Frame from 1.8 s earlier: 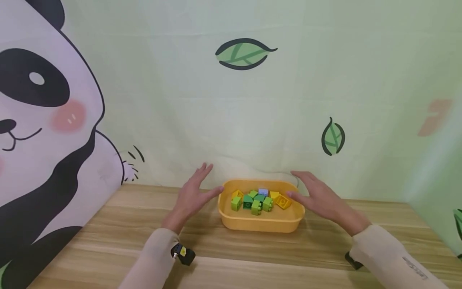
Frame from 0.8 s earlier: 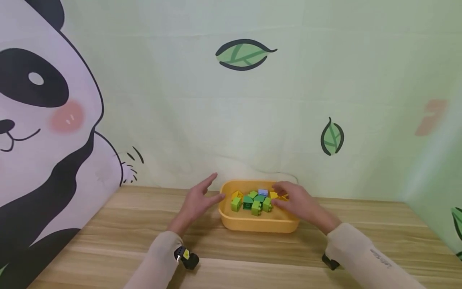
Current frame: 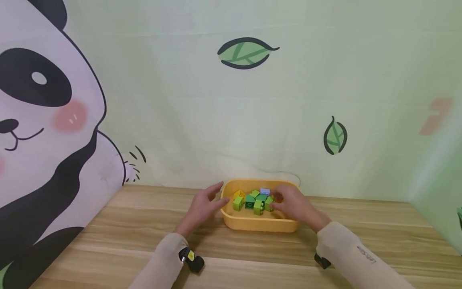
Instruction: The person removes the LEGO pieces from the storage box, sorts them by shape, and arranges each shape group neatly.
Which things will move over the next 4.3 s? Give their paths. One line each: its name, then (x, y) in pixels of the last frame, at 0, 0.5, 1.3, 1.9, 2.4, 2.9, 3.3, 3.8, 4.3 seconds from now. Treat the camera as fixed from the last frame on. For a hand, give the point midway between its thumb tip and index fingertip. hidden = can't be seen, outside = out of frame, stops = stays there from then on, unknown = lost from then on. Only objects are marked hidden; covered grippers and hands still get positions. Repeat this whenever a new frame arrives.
lime green square LEGO brick: (269, 204) (269, 204) (269, 203) (270, 197) (268, 197) (261, 203) (252, 214) (243, 224) (235, 236)
right hand: (264, 197) (263, 199) (264, 196) (265, 191) (265, 193) (257, 197) (246, 208) (237, 217) (229, 228)

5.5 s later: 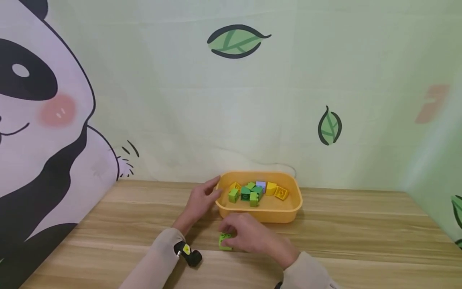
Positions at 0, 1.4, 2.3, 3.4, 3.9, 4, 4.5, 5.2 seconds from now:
right hand: (218, 230) (225, 219) (244, 189) (249, 193) (249, 195) (249, 196) (248, 197) (248, 190)

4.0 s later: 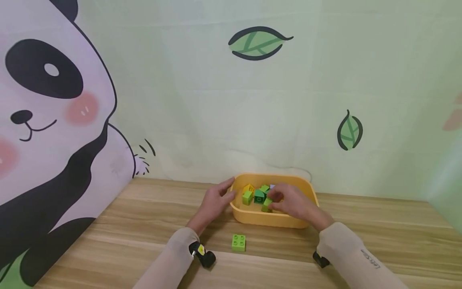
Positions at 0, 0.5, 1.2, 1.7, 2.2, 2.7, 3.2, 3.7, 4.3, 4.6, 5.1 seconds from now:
lime green square LEGO brick: (268, 205) (266, 204) (266, 198) (268, 190) (271, 190) (275, 194) (273, 204) (271, 211) (265, 223) (263, 228) (261, 237)
right hand: (263, 198) (262, 200) (262, 193) (263, 187) (265, 187) (266, 190) (267, 201) (264, 207) (259, 219) (256, 223) (255, 231)

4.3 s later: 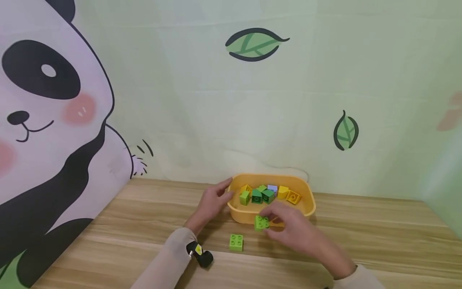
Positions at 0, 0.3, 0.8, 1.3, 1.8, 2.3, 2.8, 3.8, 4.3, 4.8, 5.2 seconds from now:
lime green square LEGO brick: (262, 223) (260, 227) (258, 236) (257, 240) (258, 241) (258, 243) stops
right hand: (256, 219) (254, 223) (253, 231) (251, 233) (252, 234) (251, 236) (251, 237) (251, 238) (253, 234) (255, 217) (259, 200)

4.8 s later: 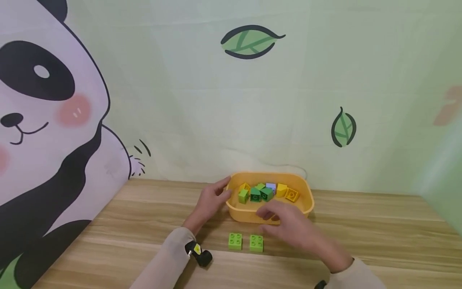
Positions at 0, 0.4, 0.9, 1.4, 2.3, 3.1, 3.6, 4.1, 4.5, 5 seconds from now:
lime green square LEGO brick: (243, 196) (243, 196) (243, 196) (243, 196) (243, 196) (243, 197) (246, 196) (250, 196) (252, 198) (259, 199)
right hand: (253, 216) (257, 199) (261, 187) (262, 185) (240, 186) (236, 192) (239, 192) (244, 192) (248, 193) (253, 194)

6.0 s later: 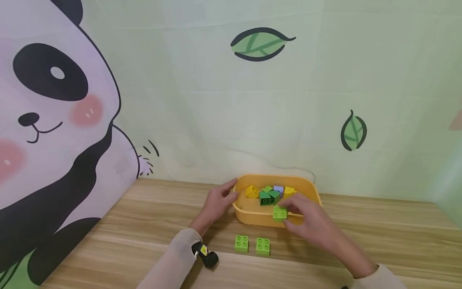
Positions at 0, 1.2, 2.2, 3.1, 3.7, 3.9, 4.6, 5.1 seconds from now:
lime green square LEGO brick: (279, 213) (285, 234) (283, 246) stops
right hand: (275, 209) (278, 229) (276, 241) (277, 243) (280, 232) (283, 223) (276, 192) (270, 186)

